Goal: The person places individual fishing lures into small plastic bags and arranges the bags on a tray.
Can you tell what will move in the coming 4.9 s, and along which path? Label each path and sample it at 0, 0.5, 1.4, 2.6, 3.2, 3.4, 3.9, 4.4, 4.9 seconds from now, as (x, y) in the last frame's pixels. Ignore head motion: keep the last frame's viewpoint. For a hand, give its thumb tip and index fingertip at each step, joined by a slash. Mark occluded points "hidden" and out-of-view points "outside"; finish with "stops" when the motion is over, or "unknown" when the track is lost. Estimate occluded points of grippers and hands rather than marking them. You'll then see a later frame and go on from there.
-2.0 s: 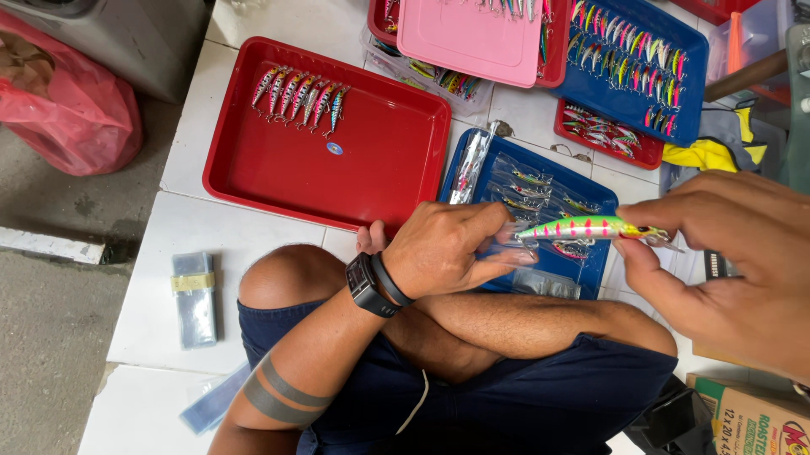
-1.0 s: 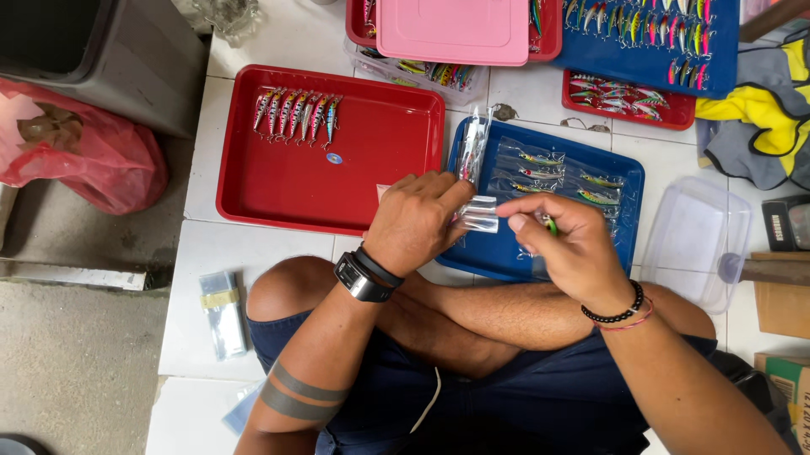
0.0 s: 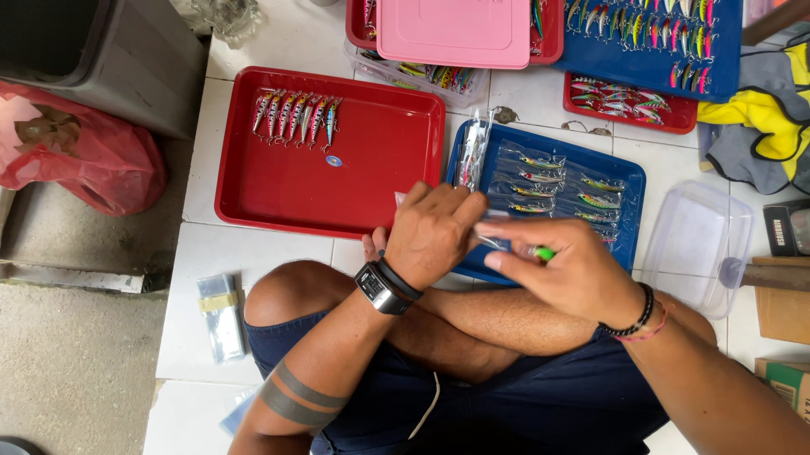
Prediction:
green lure with red stripes: (542, 253) (566, 267) (603, 205) (581, 214) (544, 211) (533, 209) (522, 196) (526, 200) (553, 220)
small clear plastic bag: (483, 230) (490, 234) (491, 227) (489, 228) (498, 234) (498, 233) (498, 223) (498, 228) (491, 245)
left hand: (493, 219)/(476, 215) (517, 258)/(482, 227) (510, 254)/(485, 210) (509, 255)/(485, 210) (518, 260)/(492, 215) (521, 256)/(495, 209) (523, 240)/(490, 199) (515, 245)/(496, 199) (503, 266)/(506, 240)
right hand: (494, 259)/(479, 234) (538, 270)/(504, 244) (651, 200)/(667, 181) (628, 208)/(650, 189) (568, 202)/(602, 202) (551, 198)/(592, 201) (534, 187)/(582, 187) (556, 199)/(583, 200) (597, 219)/(617, 216)

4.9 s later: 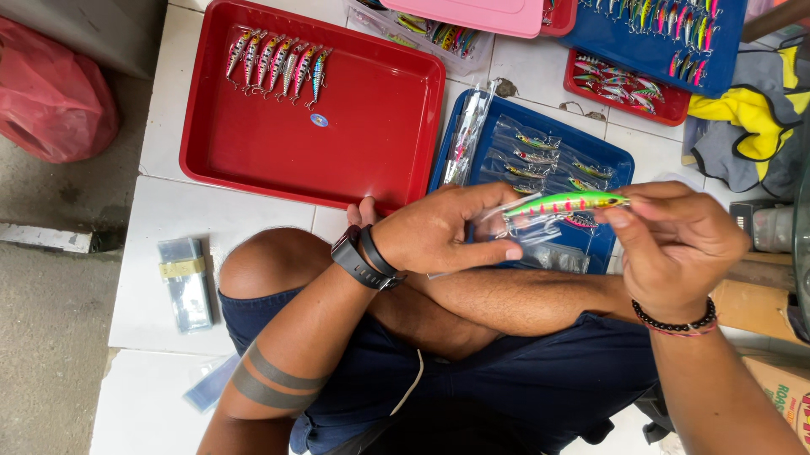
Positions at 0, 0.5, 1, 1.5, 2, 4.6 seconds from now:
green lure with red stripes: (564, 205) (512, 220) (493, 222) (503, 218) (513, 215) (585, 187)
small clear plastic bag: (504, 227) (495, 239) (485, 237) (496, 218) (528, 207) (579, 185)
left hand: (516, 252)/(520, 223) (523, 252)/(521, 234) (540, 230)/(532, 212) (549, 230)/(534, 212) (516, 246)/(522, 244) unknown
right hand: (611, 207)/(634, 206) (558, 213)/(558, 204) (536, 195)/(504, 206) (519, 214)/(502, 229) (579, 200)/(548, 213) (575, 256)/(574, 256)

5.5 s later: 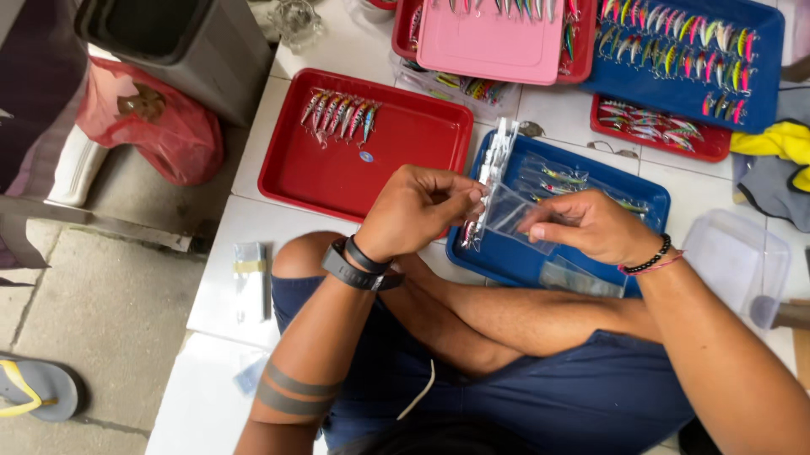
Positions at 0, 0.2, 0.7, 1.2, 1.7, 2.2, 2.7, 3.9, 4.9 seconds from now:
blue and silver lure: (368, 123) (368, 123) (368, 123) (368, 123) (368, 123) (368, 123) (368, 123) (368, 123) (408, 164)
small clear plastic bag: (513, 212) (497, 165) (437, 134) (444, 136) (444, 149) (431, 204) (425, 210) (480, 230) (428, 218)
left hand: (478, 196)/(487, 195) (464, 164)/(468, 158) (454, 164)/(450, 153) (457, 168)/(458, 157) (458, 173)/(458, 174) (468, 223)/(480, 177) (468, 213)/(480, 203) (473, 218)/(463, 217) (433, 200)/(435, 183)
right hand: (532, 233)/(523, 227) (514, 175)/(541, 139) (455, 176)/(461, 164) (460, 176)/(465, 165) (466, 174)/(465, 173) (483, 203)/(474, 192) (473, 232)/(472, 225) (490, 223)/(497, 221) (420, 163)/(414, 160)

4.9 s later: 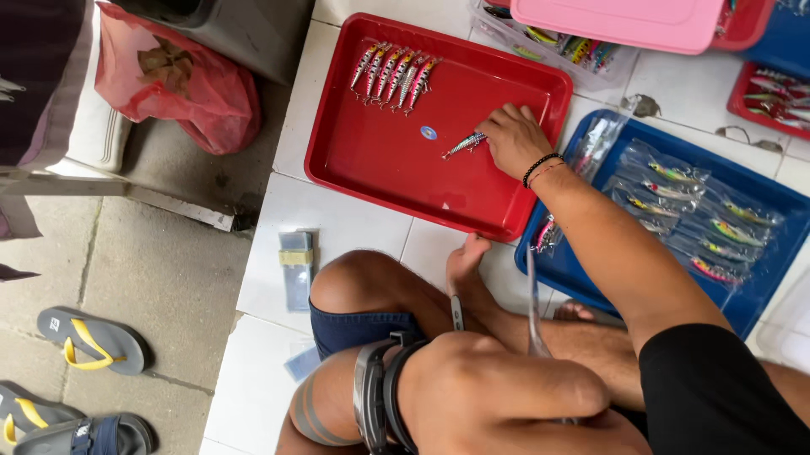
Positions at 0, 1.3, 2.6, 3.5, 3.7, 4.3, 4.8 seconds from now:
blue and silver lure: (468, 142) (736, 258) (647, 228) (597, 284) (583, 303) (698, 261) (762, 260)
small clear plastic bag: (533, 303) (571, 239) (572, 274) (597, 281) (603, 277) (724, 246) (760, 242)
left hand: (542, 282)/(543, 251) (608, 251)/(553, 230) (595, 304)/(632, 205) (651, 298)/(697, 224) (669, 305)/(707, 250) (694, 310)/(733, 283) (779, 239)/(780, 214)
right hand: (483, 142)/(476, 137) (805, 273)/outside (690, 227)/(752, 229) (701, 263)/(638, 244) (664, 265)/(629, 270) (786, 238)/(740, 239) (786, 284)/(772, 219)

